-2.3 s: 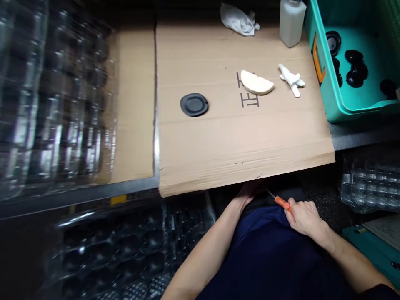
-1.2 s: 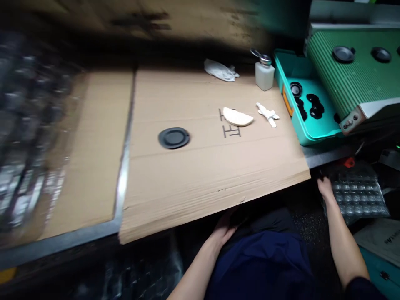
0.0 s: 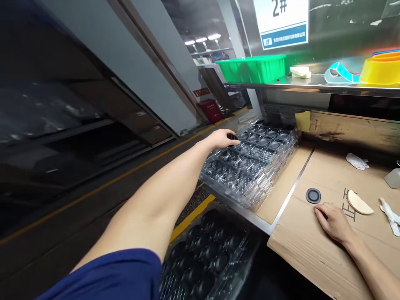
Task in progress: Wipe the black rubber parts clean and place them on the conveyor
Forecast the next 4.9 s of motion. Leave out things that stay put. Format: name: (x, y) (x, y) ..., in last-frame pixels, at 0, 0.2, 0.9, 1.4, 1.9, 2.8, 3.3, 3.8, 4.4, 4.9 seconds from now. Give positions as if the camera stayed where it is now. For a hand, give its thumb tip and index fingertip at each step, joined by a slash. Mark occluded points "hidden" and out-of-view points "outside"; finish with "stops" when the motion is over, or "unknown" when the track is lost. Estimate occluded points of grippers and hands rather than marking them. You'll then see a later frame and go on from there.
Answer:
black oval rubber part: (232, 137) (232, 137) (250, 141) hidden hidden hidden hidden hidden hidden hidden
black oval rubber part: outside outside outside outside outside outside (342, 185) (348, 188) stops
cream half-round sponge: (359, 203) (359, 203) (359, 203) (359, 203) (359, 203) (366, 192) (370, 186) (357, 182) (346, 189) (364, 187)
left hand: (241, 144)/(236, 135) (241, 144)/(234, 136) (260, 149)/(253, 138) (278, 145)/(271, 128) (313, 165)/(314, 151) outside (334, 173)/(349, 179) (344, 180)/(354, 182) stops
right hand: (317, 210)/(314, 211) (317, 210)/(313, 211) (318, 210)/(313, 211) (318, 210)/(314, 211) (333, 201)/(332, 199) (344, 200)/(343, 192) (363, 190)/(362, 182) (348, 191)/(347, 183) (348, 193)/(346, 185) (365, 189)/(367, 182)

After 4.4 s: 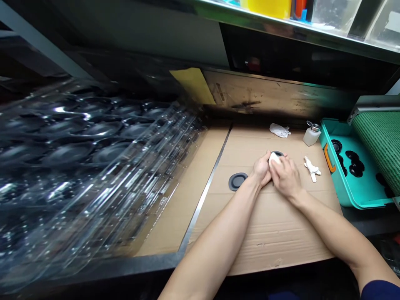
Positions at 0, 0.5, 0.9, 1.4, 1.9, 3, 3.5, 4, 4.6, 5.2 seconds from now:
cream half-round sponge: (274, 159) (289, 152) (284, 163) (289, 161) (281, 155) (292, 153) (286, 151) (284, 153) (287, 160) (283, 168)
left hand: (271, 150)/(281, 151) (270, 149)/(280, 150) (275, 149)/(282, 151) (278, 150)/(284, 155) (275, 152)/(281, 153) (273, 148)/(283, 150) (274, 151)/(283, 152) (269, 150)/(279, 150) (266, 146)/(277, 143) (262, 147)/(281, 148)
right hand: (277, 163)/(275, 155) (290, 154)/(291, 146) (284, 160)/(284, 158) (290, 159)/(286, 158) (282, 156)/(283, 150) (293, 151)/(293, 148) (284, 155)/(285, 150) (284, 155)/(287, 149) (289, 156)/(290, 155) (307, 159)/(309, 160)

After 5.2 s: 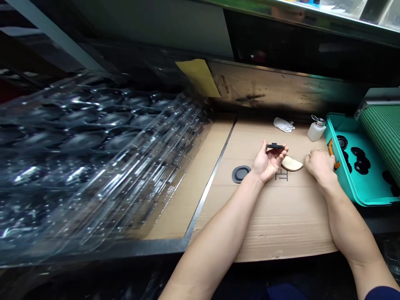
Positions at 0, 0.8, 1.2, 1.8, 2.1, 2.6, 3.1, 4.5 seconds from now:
black oval rubber part: (276, 147) (288, 154) (274, 153) (241, 171) (237, 178) (235, 179) stops
black oval rubber part: outside outside outside outside outside outside (370, 127) (274, 154)
cream half-round sponge: (291, 163) (291, 163) (291, 163) (291, 163) (291, 163) (291, 163) hidden (287, 145)
left hand: (265, 141)/(285, 143) (296, 161)/(282, 134) (280, 152)/(274, 147) (253, 170)/(247, 164) (247, 183)/(244, 173) (396, 143)/(389, 128) (367, 131)/(365, 124) (268, 144)/(276, 144)
right hand: (311, 155)/(313, 156) (306, 154)/(305, 151) (291, 156)/(290, 156) (283, 162)/(283, 161) (281, 163)/(281, 162) (277, 171)/(279, 166) (277, 169)/(279, 163) (285, 153)/(286, 144)

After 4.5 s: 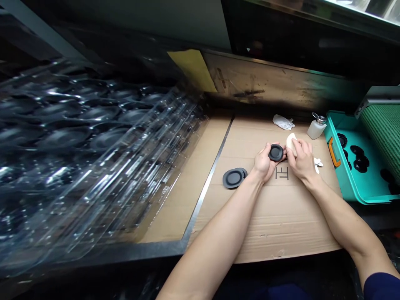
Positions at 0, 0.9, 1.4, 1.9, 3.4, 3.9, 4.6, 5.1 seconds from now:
cream half-round sponge: (291, 143) (293, 148) (284, 148) (282, 145) (297, 145) (284, 157) (299, 151) (291, 162)
small white twisted cloth: (318, 163) (318, 163) (318, 163) (318, 163) (318, 163) (318, 163) (318, 163) (312, 152)
left hand: (269, 142)/(278, 142) (271, 142)/(280, 141) (275, 144)/(285, 145) (276, 145)/(283, 146) (273, 147)/(284, 148) (274, 146)/(284, 146) (268, 141)/(276, 141) (266, 140)/(277, 138)
right hand: (287, 151)/(288, 142) (291, 155)/(289, 143) (286, 153)/(284, 144) (281, 153)/(280, 143) (294, 146)/(297, 143) (285, 155)/(285, 154) (299, 150)/(300, 148) (312, 154)/(314, 154)

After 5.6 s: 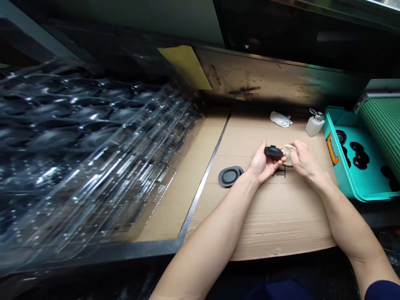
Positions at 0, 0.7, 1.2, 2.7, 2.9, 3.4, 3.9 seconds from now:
black oval rubber part: (273, 152) (277, 163) stops
small white twisted cloth: (291, 148) (281, 153) (279, 154) (269, 153) (271, 152) (274, 153) (278, 153)
left hand: (263, 139)/(280, 148) (276, 142)/(284, 164) (285, 148)/(284, 172) (278, 151)/(285, 160) stops
right hand: (293, 149)/(288, 150) (283, 156)/(281, 158) (285, 160)/(287, 166) (285, 156)/(287, 161) (285, 158)/(287, 163) (284, 159)/(285, 162) (282, 158)/(282, 161)

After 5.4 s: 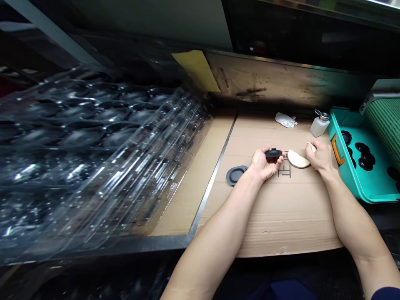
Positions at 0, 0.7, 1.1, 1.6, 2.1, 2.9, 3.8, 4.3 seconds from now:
black oval rubber part: (273, 154) (283, 151) (278, 148) (263, 139) stops
black oval rubber part: hidden hidden outside outside outside (276, 147) (281, 149) (280, 149)
cream half-round sponge: (298, 159) (298, 159) (298, 159) (298, 159) (298, 159) (295, 154) (280, 152) (290, 153)
small white twisted cloth: (311, 147) (312, 149) (308, 150) (308, 150) (312, 153) (318, 158) stops
left hand: (271, 149)/(283, 148) (292, 156)/(278, 135) (283, 141)/(279, 144) (296, 122)/(279, 126) outside (269, 138)/(279, 139) (276, 141)/(287, 141) (272, 137)/(284, 138)
right hand: (309, 145)/(308, 150) (310, 148)/(309, 151) (307, 150)/(306, 152) (304, 151)/(302, 151) unknown

